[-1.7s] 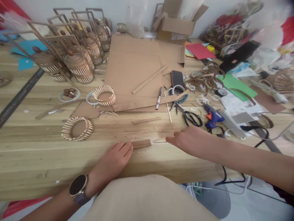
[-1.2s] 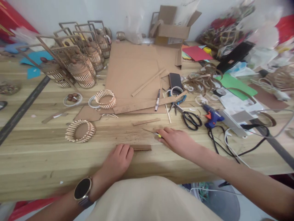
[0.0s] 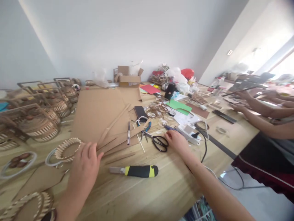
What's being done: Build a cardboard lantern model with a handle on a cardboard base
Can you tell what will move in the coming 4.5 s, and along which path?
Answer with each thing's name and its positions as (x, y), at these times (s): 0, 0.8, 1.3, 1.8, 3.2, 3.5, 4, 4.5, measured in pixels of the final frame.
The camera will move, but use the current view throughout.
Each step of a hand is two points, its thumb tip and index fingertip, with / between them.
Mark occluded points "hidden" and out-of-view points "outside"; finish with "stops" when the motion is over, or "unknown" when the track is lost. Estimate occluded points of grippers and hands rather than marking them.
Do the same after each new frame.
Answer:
blue hot glue gun: (170, 129) (145, 154) (119, 181) (132, 152) (130, 155) (131, 152) stops
round slatted cardboard lantern tier: (28, 209) (16, 220) (22, 215) (110, 186) (114, 179) stops
round slatted cardboard lantern tier: (69, 150) (69, 150) (69, 150) (69, 150) (96, 149) (100, 146) stops
left hand: (100, 154)/(98, 148) outside/(17, 215) outside (106, 204)/(106, 208) (100, 159)/(93, 166) (104, 157)/(99, 162) (105, 157)/(99, 164) (106, 157)/(100, 165)

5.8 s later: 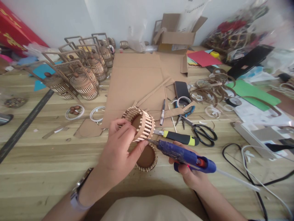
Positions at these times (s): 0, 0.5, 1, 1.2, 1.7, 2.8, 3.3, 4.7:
blue hot glue gun: (185, 157) (185, 160) (184, 161) (185, 161) (185, 160) (185, 160) (186, 161) (189, 152)
round slatted cardboard lantern tier: (139, 125) (139, 125) (138, 125) (138, 125) (138, 126) (140, 129) (141, 130) (140, 134)
left hand: (143, 137)/(138, 144) (142, 137)/(139, 143) (141, 137)/(138, 143) (140, 137)/(138, 141) (139, 137)/(142, 135) (141, 137)/(144, 133) (141, 138)/(138, 144) (137, 139)/(133, 151)
right hand: (181, 168)/(171, 166) (184, 177)/(174, 165) (181, 177)/(171, 164) (181, 177)/(169, 163) (185, 178)/(172, 164) (184, 177)/(172, 161) (185, 179)/(173, 161) (190, 165)/(174, 161)

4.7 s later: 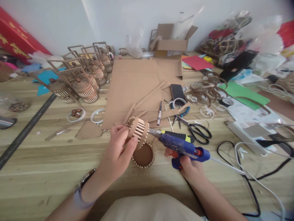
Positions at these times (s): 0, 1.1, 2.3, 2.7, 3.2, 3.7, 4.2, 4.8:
blue hot glue gun: (182, 147) (181, 150) (178, 150) (180, 150) (179, 153) (186, 162) (183, 163) (183, 164)
round slatted cardboard lantern tier: (137, 131) (139, 134) (142, 141) (141, 142) (143, 143) (142, 145) stops
left hand: (134, 136)/(131, 147) (139, 148)/(138, 156) (151, 152)/(151, 156) (151, 152)/(150, 155) (151, 156)/(151, 159) (141, 157)/(143, 165) (140, 158)/(141, 166) (139, 159)/(140, 167)
right hand: (182, 158)/(169, 157) (185, 158)/(169, 161) (158, 153)/(162, 154) (160, 151)/(161, 148) (157, 153)/(160, 151) (180, 171)/(170, 171) (181, 174)/(170, 176) (182, 175)/(175, 179)

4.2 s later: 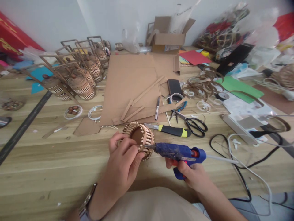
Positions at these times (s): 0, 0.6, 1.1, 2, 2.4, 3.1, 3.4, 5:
blue hot glue gun: (180, 154) (179, 155) (180, 157) (179, 157) (175, 156) (175, 151) (174, 149) (172, 144)
round slatted cardboard lantern tier: (147, 155) (147, 155) (147, 155) (147, 155) (147, 155) (147, 155) (147, 155) (142, 142)
round slatted cardboard lantern tier: (139, 138) (139, 138) (138, 139) (103, 141) (102, 146) (102, 142) stops
left hand: (138, 151)/(138, 158) (137, 151)/(138, 159) (137, 152)/(139, 160) (111, 151)/(111, 153) (111, 154)/(107, 154) (109, 148)/(110, 151) (102, 149)/(107, 146) (150, 154)/(147, 146)
right hand: (177, 163)/(167, 167) (177, 164)/(172, 170) (178, 166)/(172, 168) (168, 166)/(169, 164) (162, 163)/(166, 164) (163, 155)/(165, 161) (163, 154)/(165, 160) (156, 149)/(157, 148)

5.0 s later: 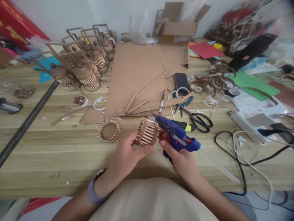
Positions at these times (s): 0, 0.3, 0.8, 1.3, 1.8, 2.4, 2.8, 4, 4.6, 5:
blue hot glue gun: (177, 135) (181, 143) (178, 142) (188, 149) (187, 150) (187, 154) (188, 154) (194, 158) (194, 154) (190, 154)
round slatted cardboard lantern tier: (147, 132) (145, 132) (142, 131) (142, 128) (141, 128) (143, 132) (143, 132) (143, 133) (140, 137) (139, 138)
left hand: (154, 144)/(151, 136) (151, 141)/(148, 137) (149, 140)/(148, 137) (147, 139)/(144, 139) (145, 141)/(141, 143) (150, 146)/(141, 150) (149, 145)/(141, 150) (145, 145)/(141, 149) (139, 148)/(140, 151) (137, 148)/(138, 150)
right hand: (160, 139)/(161, 139) (161, 144)/(161, 140) (160, 145)/(160, 146) (178, 159)/(173, 154) (182, 158)/(175, 160) (181, 163)/(179, 165) (183, 165)/(182, 167) (190, 168)/(186, 167) (187, 165)/(182, 160) (184, 164)/(181, 163)

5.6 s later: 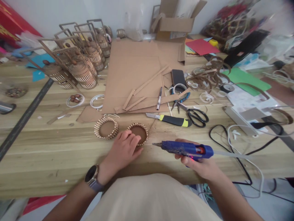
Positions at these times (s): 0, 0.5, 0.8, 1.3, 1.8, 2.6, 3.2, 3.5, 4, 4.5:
blue hot glue gun: (186, 149) (184, 150) (175, 140) (170, 140) (186, 134) (185, 132) (183, 138) (182, 132) (155, 126) (177, 127)
round slatted cardboard lantern tier: (137, 134) (137, 133) (139, 134) (141, 133) (146, 137) (148, 141) (145, 142) (135, 143) (138, 144) (140, 133)
left hand: (141, 146)/(139, 142) (142, 142)/(142, 143) (143, 140)/(144, 144) (144, 139)/(146, 144) (140, 139)/(145, 144) (141, 145)/(145, 136) (141, 141)/(142, 143) (131, 147)/(131, 152) (133, 154)/(137, 157) (135, 147)/(144, 140)
right hand: (181, 159)/(179, 159) (175, 156)/(172, 153) (160, 146)/(155, 140) (156, 144)/(149, 140) (171, 140)/(168, 139) (170, 138)/(168, 137) (169, 146)/(165, 144) (172, 138)/(168, 138) (150, 132)/(147, 126) (171, 132)/(169, 137)

